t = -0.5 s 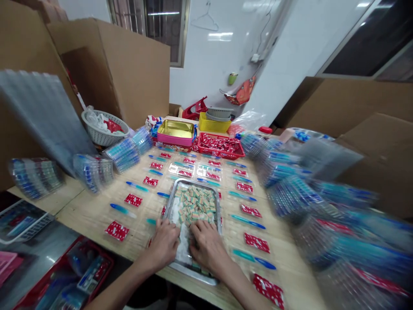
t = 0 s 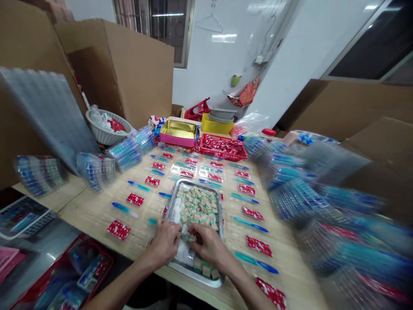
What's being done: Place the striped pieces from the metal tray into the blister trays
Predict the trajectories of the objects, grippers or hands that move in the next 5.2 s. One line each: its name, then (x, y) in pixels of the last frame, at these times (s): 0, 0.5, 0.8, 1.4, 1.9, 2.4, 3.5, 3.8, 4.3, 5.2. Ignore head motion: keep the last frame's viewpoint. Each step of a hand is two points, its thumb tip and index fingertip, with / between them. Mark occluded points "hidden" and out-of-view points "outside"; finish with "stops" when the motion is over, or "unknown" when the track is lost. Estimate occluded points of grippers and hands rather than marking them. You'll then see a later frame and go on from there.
small stack of striped pieces: (188, 234) (187, 243) (189, 243) (188, 244) (187, 245) (187, 245) (183, 250) (182, 249) (182, 250) (245, 286)
left hand: (175, 239)/(181, 237) (182, 249)/(186, 244) (181, 247)/(185, 248) (180, 251)/(184, 243) (181, 251)/(184, 252) (178, 249)/(183, 249) (175, 255)/(181, 251) (179, 254)/(181, 252) (178, 252)/(181, 253) outside
right hand: (195, 242)/(189, 237) (197, 250)/(189, 244) (196, 249)/(188, 242) (196, 249)/(188, 244) (196, 253)/(187, 248) (194, 250)/(187, 249) (192, 254)/(183, 249) (193, 255)/(183, 249) (192, 255)/(183, 253) (256, 292)/(249, 291)

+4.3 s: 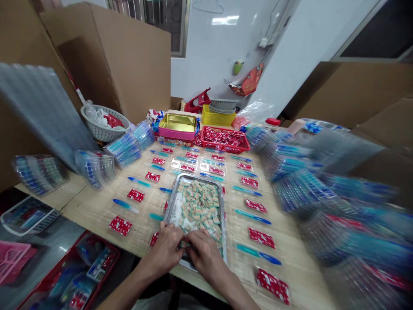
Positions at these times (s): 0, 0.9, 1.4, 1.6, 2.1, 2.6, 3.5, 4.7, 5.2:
small stack of striped pieces: (184, 245) (244, 277) (245, 282) (244, 281) (245, 280) (240, 275) hidden (242, 277) (242, 277)
small stack of striped pieces: hidden hidden hidden hidden hidden hidden (200, 249) (192, 249) (192, 248)
left hand: (180, 246)/(183, 247) outside/(247, 304) outside/(249, 303) outside/(250, 301) outside/(253, 294) (228, 278)/(229, 277) (188, 245)/(195, 249) (180, 251)/(189, 250) (184, 255)/(191, 252)
right hand: (194, 249)/(185, 248) (259, 284)/(252, 283) (254, 276)/(250, 284) (254, 276)/(249, 283) (254, 276)/(247, 282) (251, 273)/(245, 274) (212, 260)/(204, 253) (201, 258)/(195, 253) (201, 255)/(197, 253)

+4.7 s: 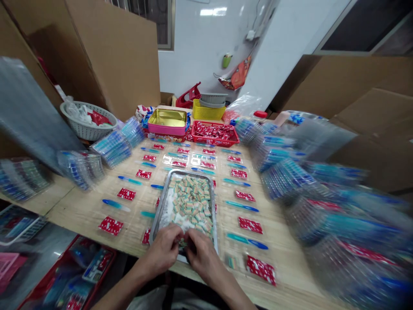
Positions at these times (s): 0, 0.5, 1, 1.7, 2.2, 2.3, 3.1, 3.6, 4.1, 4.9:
small stack of striped pieces: (183, 243) (182, 242) (183, 242) (193, 239) (235, 220) (233, 221) (234, 225) (234, 224) (230, 220) (230, 220)
left hand: (172, 246)/(180, 244) (175, 250)/(182, 246) (176, 249)/(186, 239) (181, 245)/(190, 222) (187, 241)/(188, 227) (185, 240)/(186, 227) (172, 230)/(174, 225) (165, 226)/(168, 224) (170, 225)/(174, 226) (167, 230)/(174, 227)
right hand: (192, 250)/(186, 246) (192, 248)/(188, 246) (191, 248)/(186, 247) (204, 246)/(197, 244) (241, 222)/(235, 221) (239, 221)/(233, 222) (236, 220)/(234, 224) (235, 220)/(235, 225) (197, 221)/(190, 219) (181, 208)/(178, 211)

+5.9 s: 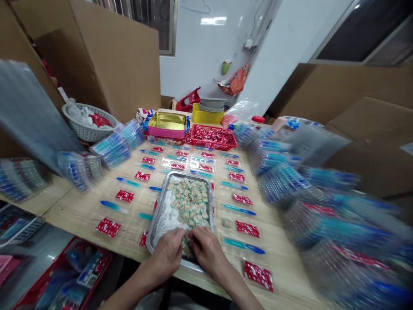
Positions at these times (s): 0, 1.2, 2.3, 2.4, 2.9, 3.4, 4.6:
small stack of striped pieces: (187, 241) (185, 245) (183, 241) (183, 241) (185, 242) (183, 243) (227, 195)
left hand: (176, 248)/(186, 245) (177, 252)/(185, 246) (177, 251)/(186, 233) (177, 252)/(186, 236) (177, 253)/(188, 241) (177, 251)/(187, 231) (175, 241)/(177, 228)
right hand: (195, 241)/(190, 244) (194, 252)/(187, 248) (188, 246)/(181, 249) (189, 247)/(181, 249) (193, 251)/(188, 249) (192, 251)/(183, 251) (231, 195)/(227, 197)

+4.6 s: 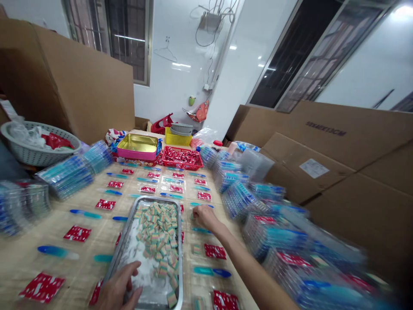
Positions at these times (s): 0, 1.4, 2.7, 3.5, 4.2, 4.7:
left hand: (137, 284)/(140, 265) (142, 280)/(155, 271) (132, 281)/(139, 281) (134, 281)/(141, 281) (136, 284)/(144, 279) (133, 300)/(143, 293)
right hand: (198, 215)/(195, 218) (166, 276)/(157, 276) (163, 284)/(156, 274) (163, 288)/(159, 285) (151, 286)/(148, 284) (155, 293)/(149, 289)

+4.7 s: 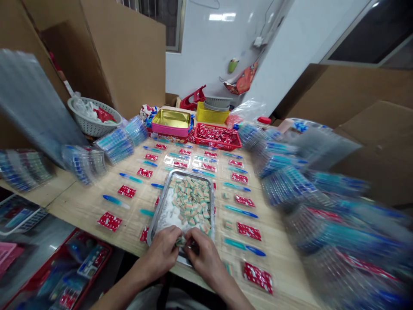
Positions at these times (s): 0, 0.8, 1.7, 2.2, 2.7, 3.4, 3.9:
left hand: (173, 248)/(181, 246) (174, 247)/(184, 239) (175, 249)/(184, 235) (175, 249)/(185, 237) (176, 248)/(185, 237) (176, 249)/(187, 240) (174, 248)/(185, 224)

